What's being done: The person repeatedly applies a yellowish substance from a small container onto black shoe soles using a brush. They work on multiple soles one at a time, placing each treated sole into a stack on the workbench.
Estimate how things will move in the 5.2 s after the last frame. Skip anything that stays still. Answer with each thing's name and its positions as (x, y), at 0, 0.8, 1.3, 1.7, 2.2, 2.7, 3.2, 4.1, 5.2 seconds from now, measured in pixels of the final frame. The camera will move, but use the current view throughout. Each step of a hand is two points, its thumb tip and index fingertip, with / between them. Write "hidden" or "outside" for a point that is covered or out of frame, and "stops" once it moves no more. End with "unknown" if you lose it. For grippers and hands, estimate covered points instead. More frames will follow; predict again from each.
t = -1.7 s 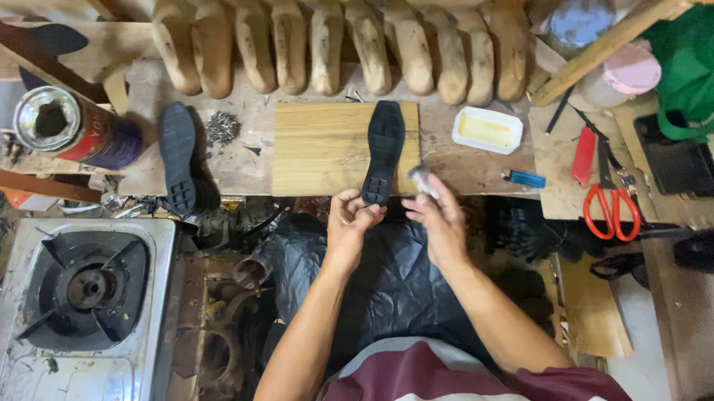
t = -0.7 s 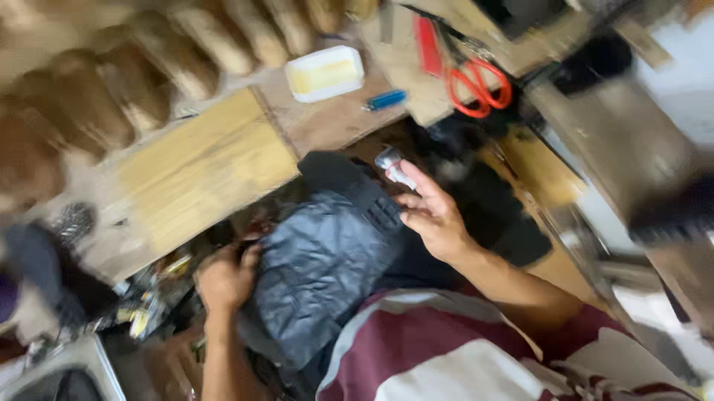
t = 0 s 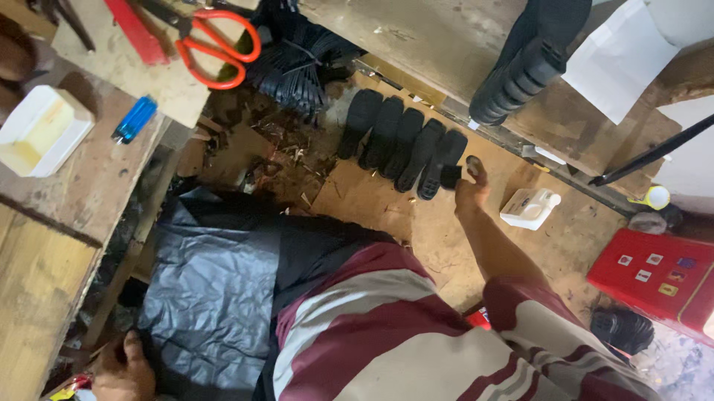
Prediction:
black shoe sole: (443, 164) (432, 146) (432, 146) (432, 146) (432, 146) (432, 146) (432, 146) hidden hidden
small white-handled brush: (474, 169) (424, 182) (329, 146) (299, 129) (70, 66) outside (8, 35) outside outside
left hand: (131, 321)/(124, 325) (126, 326)/(118, 319) outside outside outside (43, 290)/outside (55, 285)/outside (60, 276)/(5, 272) (51, 270)/outside
right hand: (460, 175)/(477, 146) (402, 176)/(426, 153) (303, 151)/(303, 133) (288, 133)/(287, 119) (74, 79)/(70, 54) outside (4, 44)/outside outside (6, 221)/outside

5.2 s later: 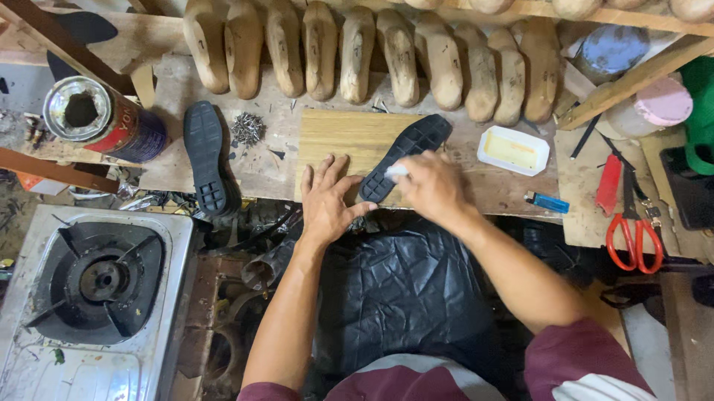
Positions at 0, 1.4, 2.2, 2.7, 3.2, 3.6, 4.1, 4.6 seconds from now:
small white-handled brush: (397, 172) (393, 188) (393, 146) (445, 103) (445, 122) (434, 131) (443, 104) (425, 150)
left hand: (372, 211)/(359, 179) (357, 194)/(349, 156) (359, 196)/(341, 152) stops
right hand: (401, 177)/(401, 169) (411, 190)/(395, 188) (387, 155)/(385, 146) (444, 103)/(444, 93) (439, 130)/(437, 122) (436, 133)/(435, 120) (451, 104)/(443, 94) (434, 152)/(431, 143)

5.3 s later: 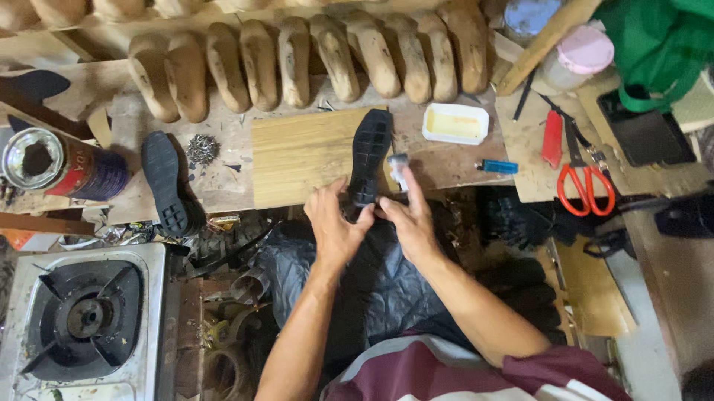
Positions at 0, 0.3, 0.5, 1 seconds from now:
black shoe sole: (368, 157) (380, 177) (407, 221) (497, 332)
small white-handled brush: (398, 170) (412, 173) (446, 207) (524, 345)
left hand: (369, 211)/(343, 179) (382, 236)/(360, 208) (357, 228)/(342, 202) (308, 211)/(291, 192)
right hand: (386, 204)/(405, 172) (396, 219)/(420, 172) (434, 260)/(454, 206) (501, 370)/(532, 340)

